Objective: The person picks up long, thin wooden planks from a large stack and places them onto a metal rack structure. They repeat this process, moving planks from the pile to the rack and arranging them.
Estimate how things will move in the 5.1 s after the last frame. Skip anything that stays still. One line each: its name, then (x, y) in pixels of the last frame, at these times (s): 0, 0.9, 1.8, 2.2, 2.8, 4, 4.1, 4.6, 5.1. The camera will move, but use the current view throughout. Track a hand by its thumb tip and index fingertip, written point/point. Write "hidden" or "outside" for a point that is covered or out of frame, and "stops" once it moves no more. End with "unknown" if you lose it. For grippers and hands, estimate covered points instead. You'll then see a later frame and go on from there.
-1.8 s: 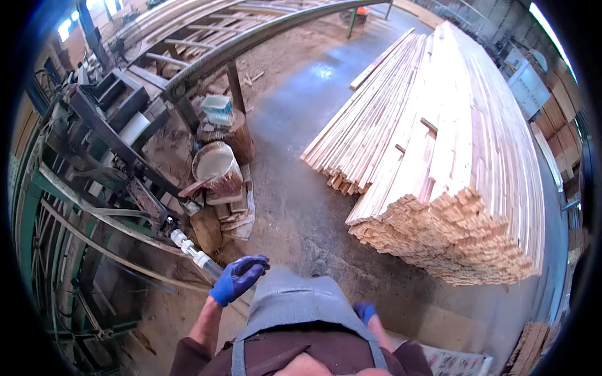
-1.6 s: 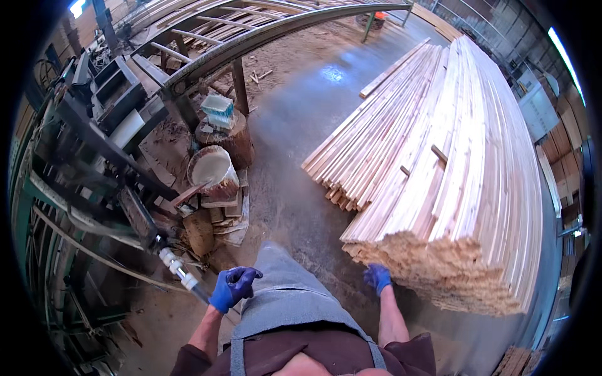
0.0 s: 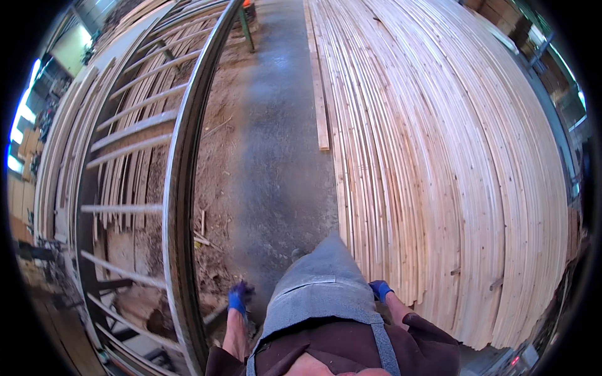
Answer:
long wooden plank: (337, 155) (322, 108) (309, 66) (281, 33) (248, 73) (279, 52) (273, 61) (215, 73) (175, 87)
left hand: (247, 284)/(249, 285) (285, 148)/(280, 143) (288, 140)/(283, 147) (286, 110)/(286, 117) (259, 257)/(254, 260) (274, 308)/(273, 302) (272, 311)/(269, 306) (248, 347)/(247, 350) (184, 358)/(178, 358)
right hand: (364, 288)/(364, 292) (322, 146)/(334, 146) (314, 125)/(329, 126) (280, 132)/(282, 140) (270, 98)/(263, 106) (299, 96)/(289, 111) (289, 98)/(279, 113) (220, 108)/(208, 126) (179, 148)/(181, 158)

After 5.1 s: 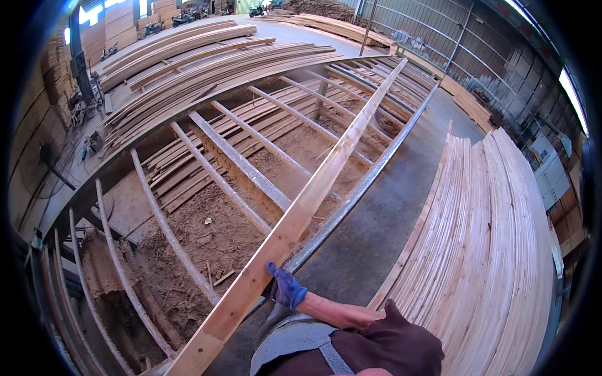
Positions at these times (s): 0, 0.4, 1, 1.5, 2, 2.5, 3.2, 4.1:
long wooden plank: (313, 193) (305, 181) (285, 182) (269, 180) (226, 150) (197, 174) (197, 174) (147, 192)
left hand: outside (179, 361)/(159, 340) (156, 357)/(137, 342) (133, 348)/(114, 327) (110, 265)/(102, 253) (195, 252)/(196, 226) (212, 292)/(201, 273) (168, 324)/(165, 325)
right hand: (267, 265)/(258, 268) (239, 274)/(234, 278) (199, 284)/(198, 294) (172, 283)/(174, 291) (226, 284)/(226, 277) (244, 283)/(244, 277) (253, 284)/(248, 279) (158, 192)/(157, 185)

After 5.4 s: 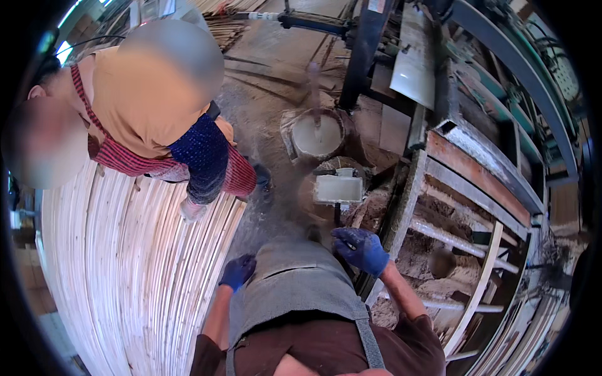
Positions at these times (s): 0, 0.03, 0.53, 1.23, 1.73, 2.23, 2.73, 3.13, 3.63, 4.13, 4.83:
long thin wooden plank: hidden hidden hidden hidden hidden hidden hidden (160, 249) (155, 261) (162, 259) (150, 269)
left hand: (250, 263)/(249, 259) (256, 258)/(254, 254) (238, 281)/(240, 282) (255, 295)/(259, 296) (269, 277)/(275, 273) (205, 235)/(211, 235) (213, 217)/(213, 227) (210, 213)/(211, 223) (215, 210)/(218, 218) (218, 206)/(221, 215) (218, 205)/(225, 212)
right hand: (339, 244)/(337, 235) (339, 242)/(337, 233) (334, 224)/(331, 215) (235, 198)/(231, 194) (197, 167)/(195, 168) (189, 183)/(191, 184) (178, 183)/(171, 180) (180, 184)/(175, 183) (170, 181)/(166, 179) (178, 183)/(174, 181) (170, 180)/(165, 178)

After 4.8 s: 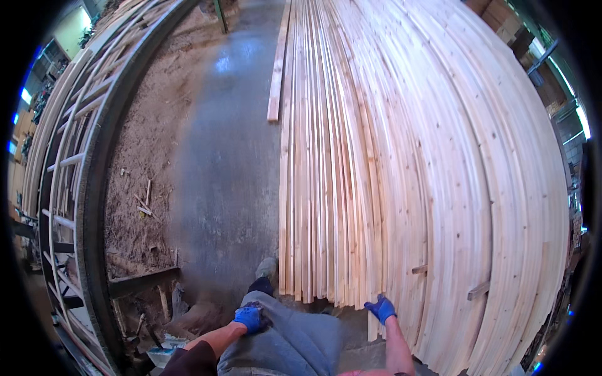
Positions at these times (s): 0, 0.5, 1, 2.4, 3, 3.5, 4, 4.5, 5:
long thin wooden plank: (359, 160) (357, 144) (331, 150) (188, 91) (148, 68) (99, 87) (101, 112) (88, 145) (94, 147)
left hand: (268, 319)/(264, 309) (242, 310)/(246, 313) (271, 282)/(276, 274) (138, 318)/(138, 311) (129, 312)/(129, 306) (91, 293)/(87, 286) (86, 265)/(84, 261) (80, 256)/(84, 261) (81, 250)/(86, 254)
right hand: (364, 304)/(379, 295) (358, 315)/(367, 308) (325, 297)/(328, 296) (192, 105)/(193, 111) (145, 89)/(150, 93) (103, 89)/(106, 94) (101, 116)/(106, 120) (171, 192)/(176, 196) (283, 293)/(280, 296)

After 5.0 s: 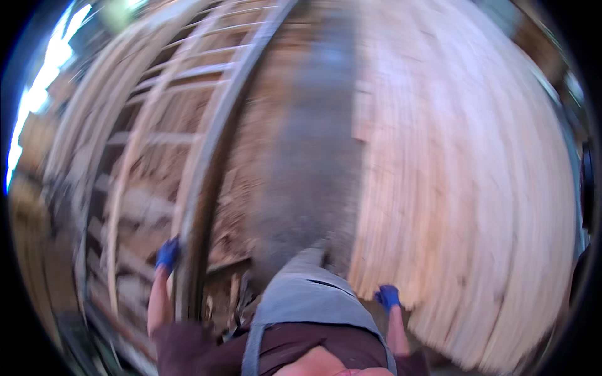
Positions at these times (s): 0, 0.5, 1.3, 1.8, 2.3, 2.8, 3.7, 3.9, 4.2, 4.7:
bundle of long wooden planks: hidden hidden (513, 252) (519, 271) (548, 274) (540, 273) (537, 291) (536, 289) (537, 289) (534, 283)
left hand: (174, 244)/(178, 247) (165, 239)/(156, 244) (417, 288)/(416, 285) (464, 331)/(461, 326) (542, 306)/(538, 310) (532, 307)/(526, 310) (536, 304)/(524, 307) (537, 303)/(525, 306) (536, 305)/(523, 307) (532, 306)/(520, 306)
right hand: (379, 284)/(377, 286) (387, 289)/(383, 293) (489, 341)/(483, 341) (485, 364)/(481, 365) unknown

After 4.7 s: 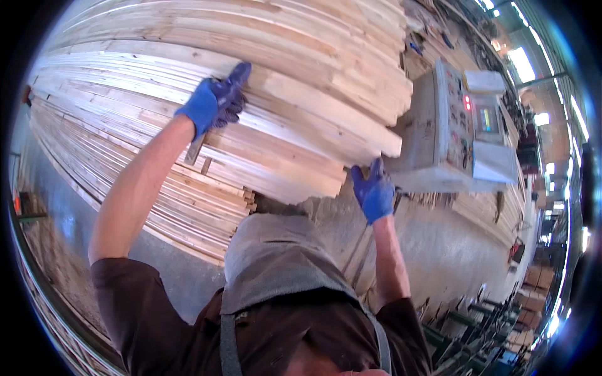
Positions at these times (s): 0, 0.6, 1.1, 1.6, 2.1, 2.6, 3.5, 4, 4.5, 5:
bundle of long wooden planks: (202, 64) (208, 80) (190, 82) (176, 90) (160, 86) (152, 83) (127, 90) (125, 93) (154, 80) (147, 74)
left hand: (249, 68)/(239, 101) (242, 72)/(230, 104) (233, 77)/(233, 104) (217, 103)/(208, 104) (222, 89)/(210, 108) (183, 79)/(180, 104) (204, 87)/(208, 111) (211, 91)/(210, 114) (270, 93)/(247, 112) (262, 64)/(250, 97)
right hand: (357, 167)/(375, 154) (363, 161)/(345, 170) (356, 170)/(337, 178) (342, 158)/(321, 162) (378, 161)/(352, 166) (348, 161)/(330, 164) (312, 151)/(299, 162) (308, 139)/(292, 154) (303, 121)/(285, 143) (315, 108)/(288, 138)

